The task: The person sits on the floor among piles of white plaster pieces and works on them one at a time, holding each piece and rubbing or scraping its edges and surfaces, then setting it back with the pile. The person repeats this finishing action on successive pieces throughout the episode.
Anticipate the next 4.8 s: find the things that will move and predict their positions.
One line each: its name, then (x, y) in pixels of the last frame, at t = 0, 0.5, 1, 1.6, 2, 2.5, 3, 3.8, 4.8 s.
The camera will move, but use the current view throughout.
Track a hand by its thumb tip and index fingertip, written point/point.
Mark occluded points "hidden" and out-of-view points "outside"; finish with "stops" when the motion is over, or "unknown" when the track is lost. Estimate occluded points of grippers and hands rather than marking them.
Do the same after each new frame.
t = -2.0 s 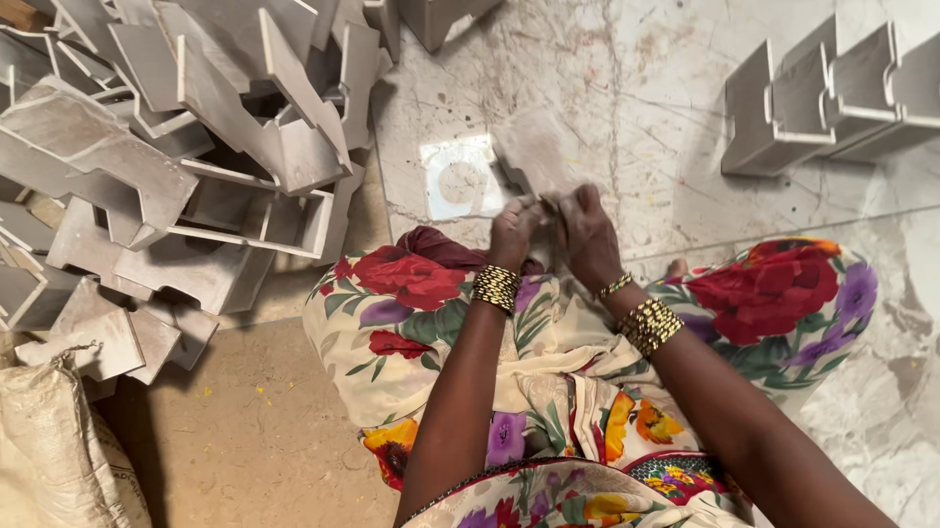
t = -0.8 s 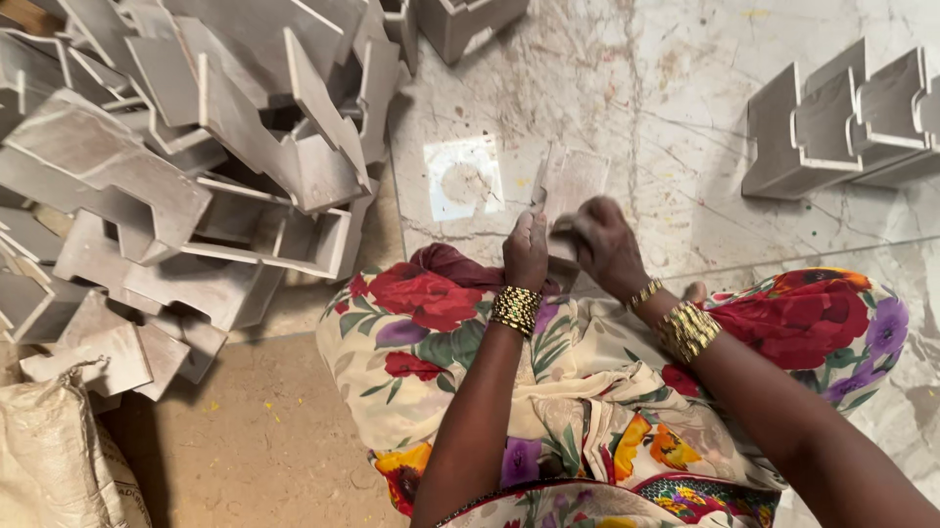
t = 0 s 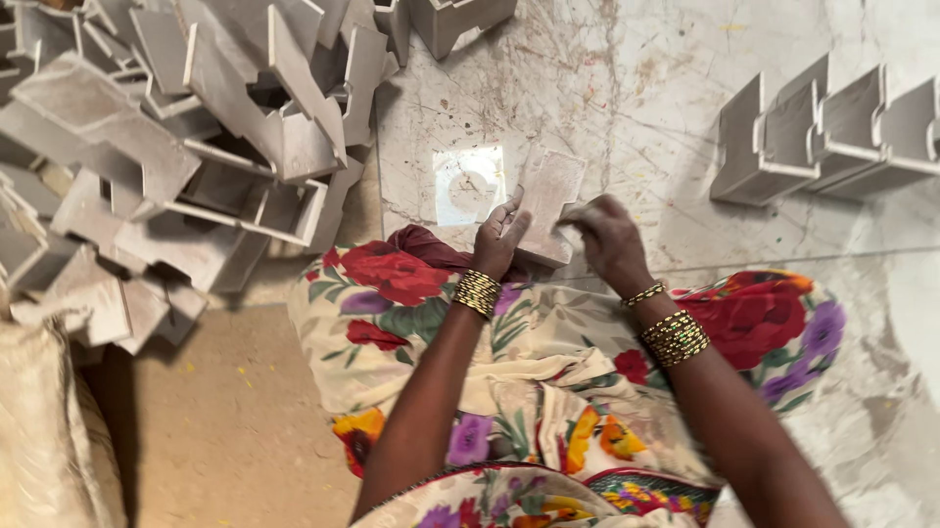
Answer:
U-shaped white plaster piece: (546, 205) (522, 167) (520, 170) (532, 167) (544, 177) (563, 175) (550, 180) (557, 184) (570, 186)
small dark sanding pad: (571, 219) (600, 175) (577, 182) (561, 188) (537, 228) (585, 156) (605, 138) (577, 180) (538, 222)
left hand: (528, 216)/(522, 198) (542, 197)/(529, 190) (548, 200)/(529, 194) (501, 173)/(503, 143) (506, 207)/(502, 182) (559, 246)/(501, 176) (551, 240)/(493, 182) (557, 249)/(496, 182) (567, 260)/(505, 188)
right hand: (576, 226)/(563, 220) (596, 178)/(593, 173) (568, 187)/(560, 180) (558, 197)/(552, 192) (553, 221)/(542, 220) (583, 165)/(582, 157) (606, 144)/(603, 133) (577, 181)/(568, 177) (538, 219)/(529, 208)

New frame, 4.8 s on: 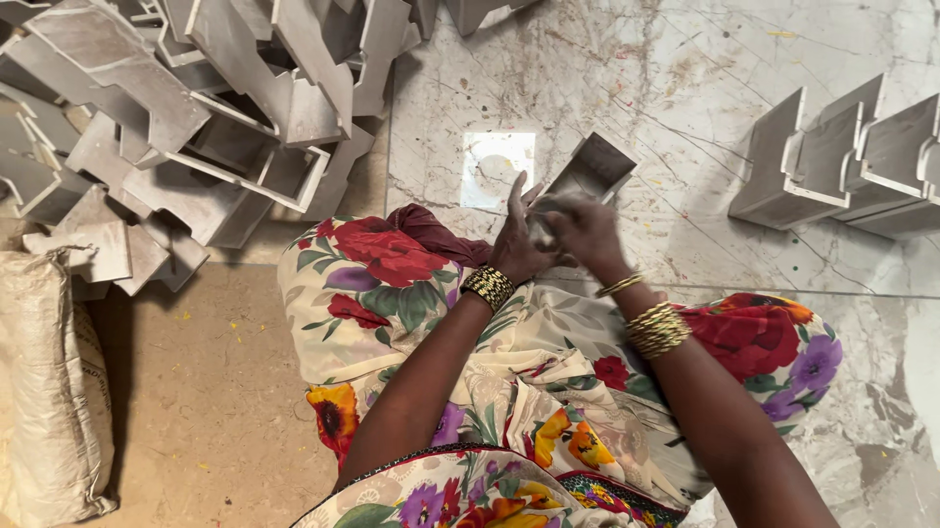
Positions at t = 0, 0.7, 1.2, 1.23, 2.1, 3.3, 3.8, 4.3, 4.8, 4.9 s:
U-shaped white plaster piece: (585, 183) (590, 184) (581, 187) (576, 190) (569, 204) (566, 174) (532, 163) (518, 167) (520, 153) (527, 160)
small dark sanding pad: (546, 217) (550, 207) (568, 186) (574, 179) (572, 151) (571, 237) (555, 215) (602, 189) (611, 184) (601, 181)
left hand: (571, 260)/(517, 178) (535, 207)/(537, 193) (537, 227)/(538, 194) (539, 229)/(538, 195) (544, 237)/(542, 195) (534, 212)/(527, 178) (508, 191)/(498, 175) (467, 170)/(459, 183) (516, 166)/(525, 171) (533, 172)/(541, 178)
right hand: (547, 214)/(539, 201) (555, 201)/(547, 183) (566, 189)/(552, 175) (578, 179)/(568, 163) (573, 163)/(564, 144) (579, 246)/(564, 234) (556, 211)/(554, 212) (598, 192)/(596, 179) (608, 182)/(610, 169) (606, 182)/(604, 167)

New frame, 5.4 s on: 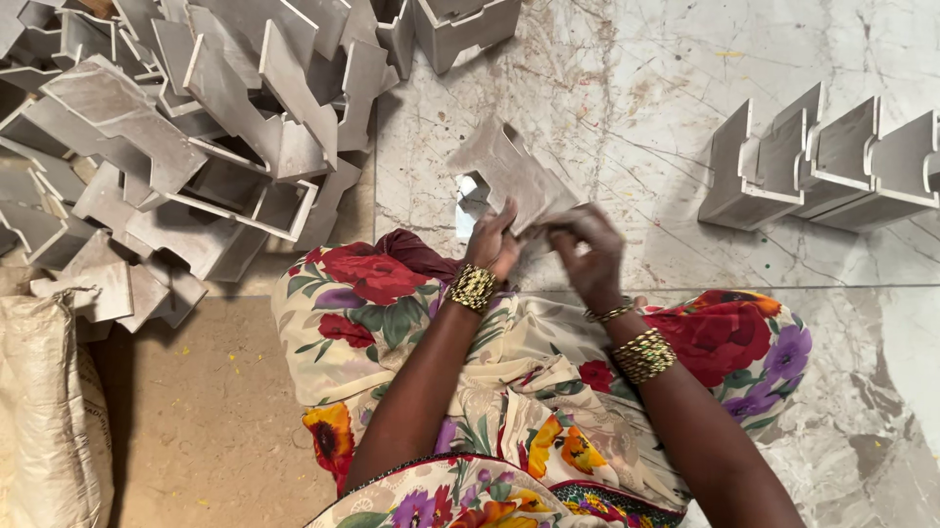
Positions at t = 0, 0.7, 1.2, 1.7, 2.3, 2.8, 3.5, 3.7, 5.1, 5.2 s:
U-shaped white plaster piece: (511, 176) (497, 188) (548, 214) (530, 207) (537, 219) (538, 210) (537, 205) (514, 216) (659, 200) (703, 195)
small dark sanding pad: (560, 229) (560, 216) (540, 210) (581, 170) hidden hidden (605, 191) (581, 214) hidden hidden
left hand: (505, 202)/(506, 199) (495, 204)/(471, 193) (550, 255)/(531, 210) (565, 281)/(506, 214) (551, 247)/(514, 200) (550, 240)/(513, 193) (555, 267)/(506, 208) (546, 247)/(481, 199) (558, 261)/(544, 205) (554, 249)/(532, 201)
right hand: (555, 230)/(547, 223) (554, 219)/(552, 210) (541, 208)/(530, 207) (580, 183)/(577, 155) (560, 231)/(558, 226) (540, 290)/(536, 286) (606, 198)/(597, 188) (587, 212)/(578, 203) (690, 251)/(678, 260) (734, 247)/(708, 253)

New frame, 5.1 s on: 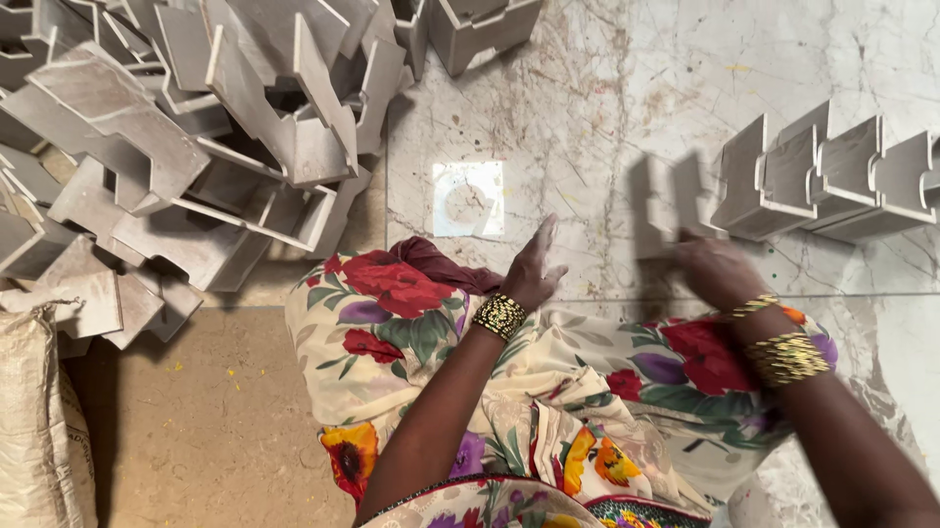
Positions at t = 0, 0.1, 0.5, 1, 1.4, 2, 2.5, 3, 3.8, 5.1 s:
U-shaped white plaster piece: (670, 210) (712, 205) (756, 219) stops
U-shaped white plaster piece: (485, 29) (485, 29) (485, 29) outside (523, 180) (563, 229) (565, 222) (569, 240) (560, 222) (546, 203)
small dark sanding pad: hidden hidden hidden (460, 65) (544, 215) (619, 192) (573, 240) (550, 222) (589, 257) (537, 260)
left hand: (565, 268)/(553, 212) (560, 256)/(538, 207) (524, 224)/(504, 206) (528, 226)/(511, 213) (554, 240)/(485, 198) (573, 262)/(513, 211) (564, 269)/(516, 213) (571, 285)/(531, 225) (555, 274)/(519, 209) (545, 274)/(521, 242)
right hand: (692, 258)/(679, 267) (734, 255)/(708, 260) (683, 221)/(707, 225) (446, 64)/(446, 55) (540, 224)/(534, 220) (617, 201)/(609, 193) (577, 237)/(570, 230) (560, 211)/(550, 208) (588, 262)/(578, 262) (547, 255)/(542, 247)

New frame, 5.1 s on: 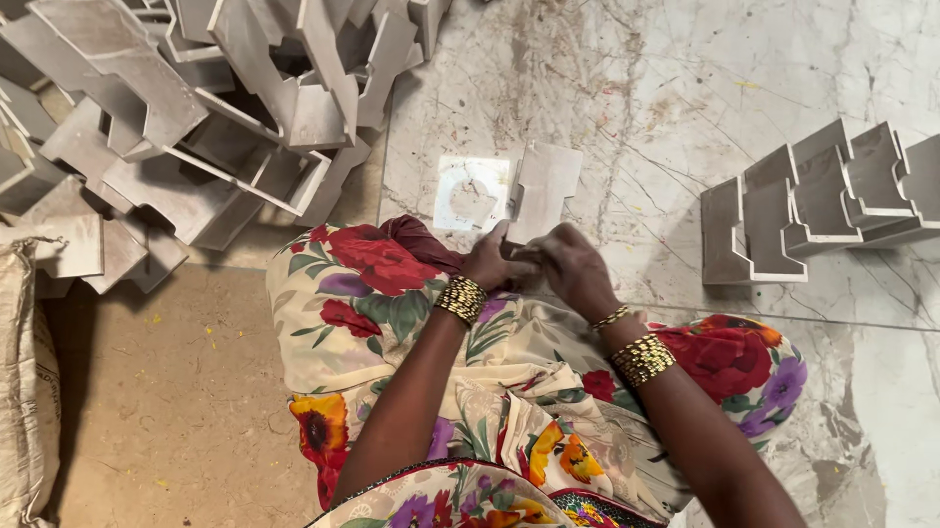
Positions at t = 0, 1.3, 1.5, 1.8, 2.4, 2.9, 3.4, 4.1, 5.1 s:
U-shaped white plaster piece: (542, 198) (548, 213) (553, 212) (536, 193) (533, 206) (546, 229) (554, 212) (553, 209) (563, 209)
small dark sanding pad: (527, 254) (554, 152) (566, 184) (593, 277) (548, 259) (566, 187) (536, 223) (528, 223) (537, 214)
left hand: (534, 270)/(515, 236) (549, 261)/(526, 221) (549, 259)/(528, 218) (539, 239)/(517, 207) (504, 218)/(516, 207) (547, 269)/(515, 206) (547, 276)/(521, 215) (539, 262)/(515, 207) (538, 219)/(532, 217)
right hand: (537, 250)/(534, 241) (555, 151)/(549, 142) (577, 197)/(559, 183) (612, 273)/(589, 268) (557, 260)/(553, 253) (577, 191)/(579, 181) (537, 232)/(530, 215) (531, 232)/(525, 222) (541, 234)/(535, 208)

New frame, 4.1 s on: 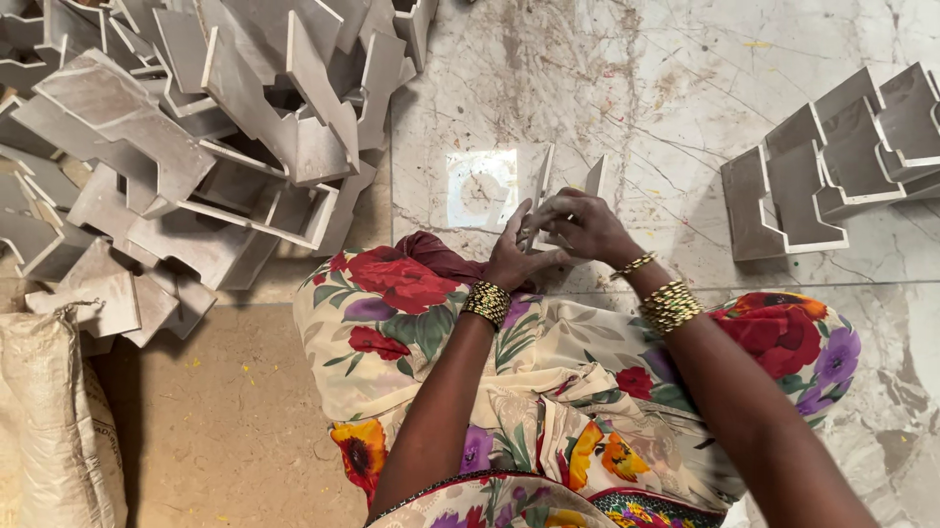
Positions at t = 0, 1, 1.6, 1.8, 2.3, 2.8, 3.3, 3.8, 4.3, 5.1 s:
U-shaped white plaster piece: (567, 202) (578, 201) (565, 204) (563, 207) (546, 204) (541, 200) (522, 198) (516, 198) (545, 217) (549, 199)
small dark sanding pad: (543, 220) (551, 210) (604, 160) (590, 210) (580, 214) (578, 220) (584, 210) (566, 220) (563, 163) (572, 216)
left hand: (559, 257)/(528, 203) (553, 214)/(546, 213) (573, 263)/(568, 245) (570, 261)/(566, 244) (562, 255)/(557, 239) (559, 251)/(553, 236) (560, 241)/(552, 223) (548, 260)/(525, 238) (562, 277)/(537, 235) (573, 257)/(542, 213)
right hand: (547, 228)/(539, 219) (557, 230)/(548, 204) (617, 170)/(597, 158) (598, 213)/(579, 213) (591, 218)/(572, 210) (586, 219)/(570, 213) (583, 211)/(577, 210) (566, 220)/(554, 215) (563, 157)/(555, 160) (567, 220)/(563, 221)

